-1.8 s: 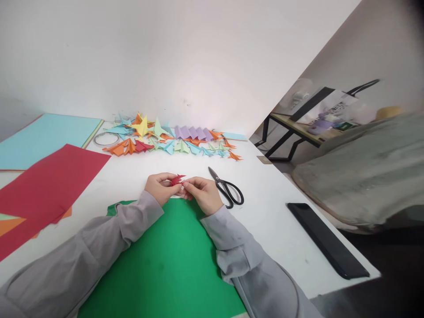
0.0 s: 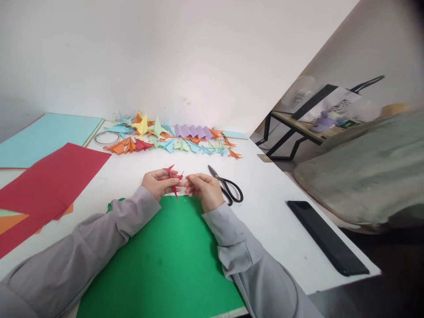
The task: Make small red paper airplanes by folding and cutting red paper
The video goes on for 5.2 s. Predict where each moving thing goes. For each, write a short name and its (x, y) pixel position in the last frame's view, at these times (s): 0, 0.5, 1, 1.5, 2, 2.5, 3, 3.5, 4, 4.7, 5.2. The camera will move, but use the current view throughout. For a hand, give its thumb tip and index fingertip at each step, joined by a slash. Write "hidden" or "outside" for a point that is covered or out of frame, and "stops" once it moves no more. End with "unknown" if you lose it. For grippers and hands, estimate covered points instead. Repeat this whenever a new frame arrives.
small red paper airplane: (174, 178) (177, 180) (177, 180) (177, 180) (178, 179) (179, 181) (176, 179) (171, 175) (173, 174) (183, 176) (188, 183)
left hand: (182, 179)/(177, 174) (187, 183)/(181, 177) (187, 184)/(183, 178) (187, 184)/(182, 178) (188, 183)/(182, 178) (187, 184)/(182, 179) (186, 182)/(181, 178) (181, 176)/(176, 174) (182, 177)/(175, 171) (190, 192)/(184, 170) (179, 173)/(180, 178)
right hand: (189, 176)/(186, 179) (186, 178)/(183, 185) (187, 180)/(184, 188) (186, 181)/(187, 185) (185, 181)/(187, 186) (183, 177)/(189, 186) (191, 173)/(193, 179) (176, 225)/(178, 228) (173, 190)/(177, 187) (192, 173)/(193, 172) (196, 176)/(195, 169)

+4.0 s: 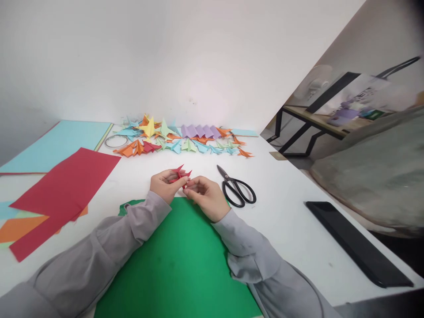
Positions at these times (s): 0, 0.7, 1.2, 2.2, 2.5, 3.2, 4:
small red paper airplane: (182, 175) (192, 176) (197, 184) (198, 189) (198, 189) (199, 189) (202, 190)
left hand: (191, 177)/(184, 172) (200, 193)/(193, 170) (188, 174)/(189, 179) (194, 185)/(191, 185) (193, 182)/(192, 186) (193, 186)/(192, 185) (199, 191)/(195, 189)
right hand: (182, 190)/(186, 188) (201, 174)/(202, 172) (205, 176)/(204, 169) stops

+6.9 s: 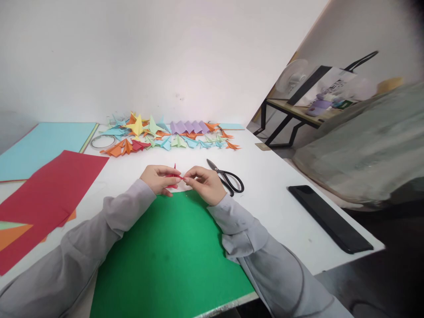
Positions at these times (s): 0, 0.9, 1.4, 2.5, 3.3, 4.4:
left hand: (185, 181)/(180, 175) (186, 176)/(182, 164) (186, 182)/(187, 167) (189, 179)/(187, 177) (185, 175)/(182, 172) (184, 177)/(180, 175)

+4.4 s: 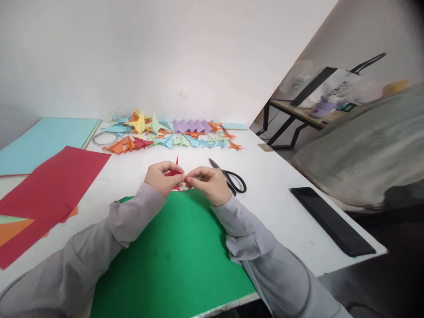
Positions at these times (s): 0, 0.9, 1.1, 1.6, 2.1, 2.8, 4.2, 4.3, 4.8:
left hand: (187, 176)/(183, 173) (187, 171)/(186, 166) (190, 178)/(191, 169) (193, 178)/(193, 164) (187, 175)/(190, 170) (193, 175)/(192, 173) (191, 182)/(188, 179) (194, 184)/(188, 179) (187, 181)/(190, 179)
right hand: (184, 180)/(186, 178) (185, 177)/(188, 177) (190, 173)/(191, 176) (192, 169)/(193, 175) (189, 173)/(190, 176) (190, 173)/(190, 174) (190, 178)/(192, 178) stops

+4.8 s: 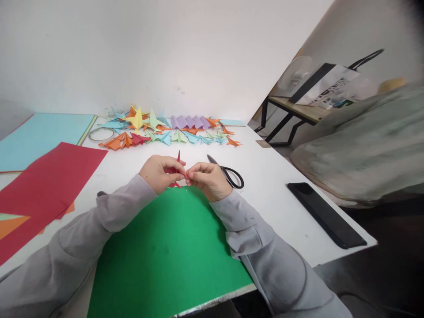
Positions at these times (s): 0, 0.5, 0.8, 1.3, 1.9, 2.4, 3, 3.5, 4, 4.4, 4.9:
right hand: (187, 175)/(189, 175) (187, 174)/(190, 174) (187, 171)/(191, 170) (190, 167)/(193, 163) (185, 172)/(187, 172) stops

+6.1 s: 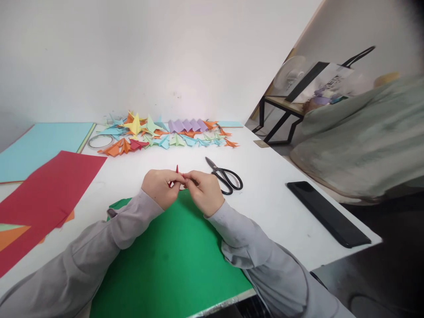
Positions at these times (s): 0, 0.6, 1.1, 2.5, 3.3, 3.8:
left hand: (178, 180)/(188, 182) (184, 180)/(181, 176) (186, 183)/(181, 178) (183, 176)/(179, 173) (182, 177)/(178, 174) (173, 163)/(179, 169)
right hand: (186, 178)/(178, 180) (185, 172)/(182, 171) (183, 175)/(183, 176) (182, 172)/(186, 174) (183, 172)/(186, 179) (190, 167)/(194, 174)

